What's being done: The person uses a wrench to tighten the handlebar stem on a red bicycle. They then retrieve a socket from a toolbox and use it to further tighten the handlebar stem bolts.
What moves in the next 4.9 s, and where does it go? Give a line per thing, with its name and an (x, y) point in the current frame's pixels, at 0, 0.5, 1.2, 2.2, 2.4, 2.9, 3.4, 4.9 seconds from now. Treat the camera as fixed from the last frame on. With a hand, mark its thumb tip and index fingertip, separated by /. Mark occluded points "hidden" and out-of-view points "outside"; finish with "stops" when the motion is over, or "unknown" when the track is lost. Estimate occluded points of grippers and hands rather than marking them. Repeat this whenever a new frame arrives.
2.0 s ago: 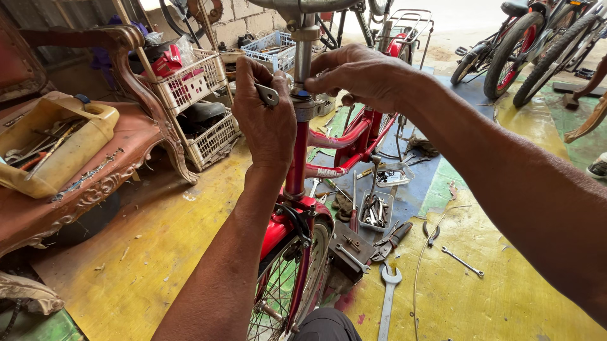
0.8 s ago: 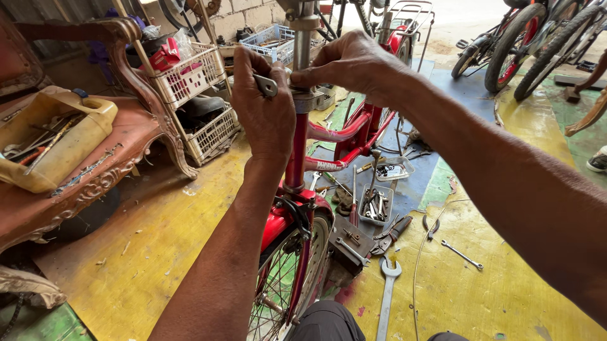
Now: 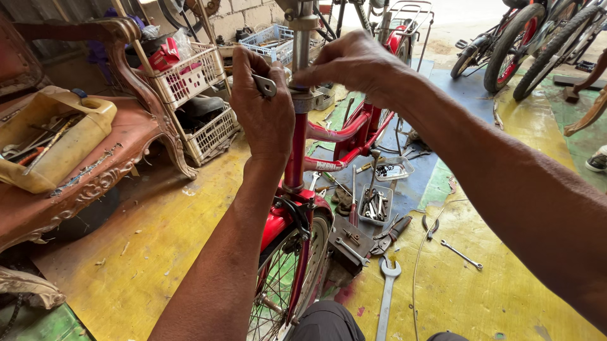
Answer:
large silver combination wrench: (384, 315) (384, 315) (384, 315) (384, 315) (384, 315) (382, 321) (386, 320) (432, 138)
red bicycle: (295, 170) (295, 169) (295, 169) (306, 183) (309, 181) (296, 172) stops
left hand: (276, 62)/(265, 70) (276, 62)/(264, 71) (275, 64)/(265, 71) (305, 98)/(276, 92) (309, 102)/(283, 96) (302, 92)/(280, 74) (288, 94)/(276, 81) (307, 106)/(295, 92)
right hand: (306, 85)/(316, 80) (299, 87)/(303, 81) (288, 86)/(296, 84) (400, 192)/(399, 201) (402, 252)/(406, 263) (371, 330)/(379, 339) (366, 321)/(381, 329) (421, 153)/(416, 154)

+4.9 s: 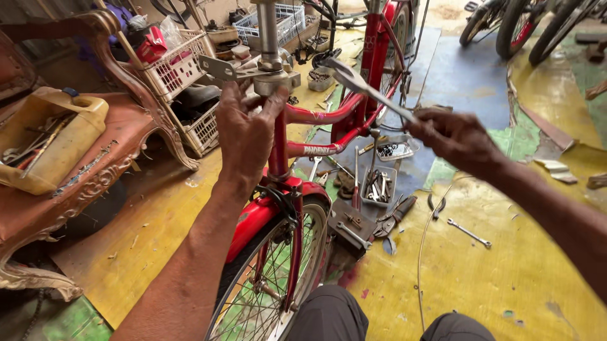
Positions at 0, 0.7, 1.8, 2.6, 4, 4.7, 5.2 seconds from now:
large silver combination wrench: (408, 116) (365, 62) (347, 52) (350, 55) (360, 68) (365, 86) (364, 86)
left hand: (283, 89)/(271, 74) (226, 172)/(242, 179) (280, 116)/(280, 104) (285, 136)/(279, 114) (275, 245)/(246, 215) (274, 244)/(246, 210) (274, 242)/(244, 200)
right hand: (416, 131)/(412, 132) (385, 75)/(379, 75) (370, 57)/(368, 69) (375, 56)/(373, 61) (376, 68)/(387, 87) (373, 79)/(401, 104) (368, 81)/(398, 101)

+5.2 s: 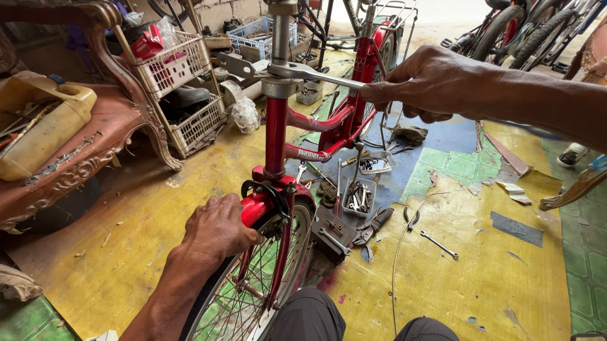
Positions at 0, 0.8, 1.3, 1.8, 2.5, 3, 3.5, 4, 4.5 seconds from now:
large silver combination wrench: (372, 89) (387, 69) (366, 68) (352, 69) (354, 73) (351, 75) (349, 86) (353, 81) (351, 78)
red bicycle: (275, 159) (277, 160) (277, 162) (276, 163) (276, 162) (276, 161) (273, 171) (272, 162) (272, 159)
left hand: (262, 240)/(234, 198) (265, 246)/(237, 210) (265, 243)/(235, 209) (259, 245)/(234, 215) (264, 243)/(235, 203) (253, 242)/(234, 207) (251, 247)/(227, 210) (245, 234)/(228, 200) (247, 230)/(230, 193)
right hand: (363, 93)/(386, 114) (394, 77)/(403, 90) (374, 72)/(369, 80) (363, 69)/(357, 73) (362, 78)/(358, 85) (360, 79)/(354, 87) (357, 90)/(349, 95) (362, 86)/(363, 100) (359, 79)/(371, 100)

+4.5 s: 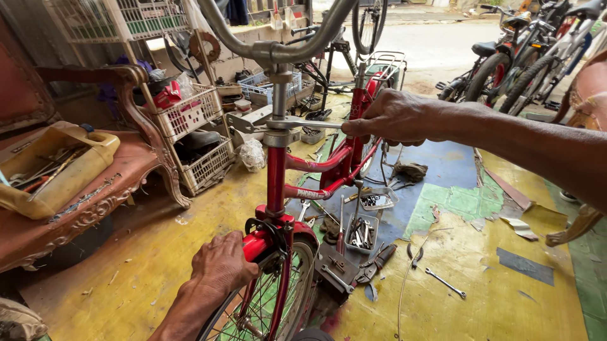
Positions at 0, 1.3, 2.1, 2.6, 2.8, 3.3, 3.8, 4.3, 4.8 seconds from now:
large silver combination wrench: (342, 127) (385, 150) (391, 193) (387, 221) (385, 222) (378, 225) (374, 227) (379, 227) (376, 231)
left hand: (250, 267)/(235, 230) (258, 271)/(232, 231) (279, 142)/(237, 122) (271, 85)/(278, 73) (273, 81)/(277, 75) (278, 79)/(281, 78) (277, 78)/(280, 78) (276, 110)/(276, 113) (273, 111)/(273, 115)
right hand: (349, 128)/(362, 144) (394, 157)/(404, 167) (388, 201)/(398, 211) (385, 227)/(398, 239) (382, 228)/(393, 239) (374, 229)/(383, 241) (371, 232)/(384, 244) (377, 234)/(386, 242) (371, 236)/(380, 245)

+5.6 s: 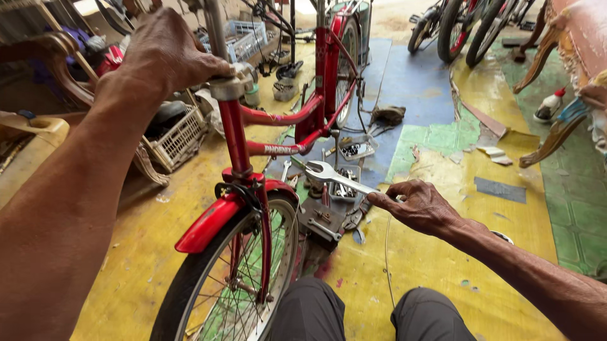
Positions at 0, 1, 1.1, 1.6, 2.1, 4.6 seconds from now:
large silver combination wrench: (376, 193) (393, 264) (389, 261) (379, 250) (374, 265) (364, 273)
right hand: (372, 200)/(386, 206) (387, 251)/(386, 254) (383, 249)/(383, 252) (377, 248)/(377, 250) (362, 270)/(374, 279) outside

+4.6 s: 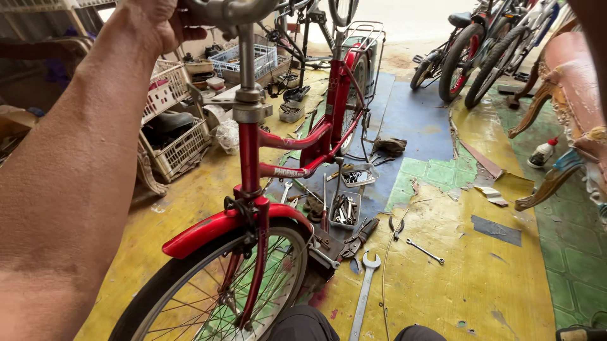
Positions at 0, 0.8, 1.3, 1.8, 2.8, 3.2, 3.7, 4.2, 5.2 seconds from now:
red bicycle: (250, 175) (262, 177) (254, 176) (252, 178) (251, 162) (238, 130) (244, 121) (236, 45) (231, 17)
right hand: (437, 36)/(446, 47) (422, 45)/(434, 57) (418, 49)/(430, 62) (414, 80)/(426, 92) (386, 103)/(402, 109) outside (378, 21)/(407, 34) (390, 34)/(419, 51) outside

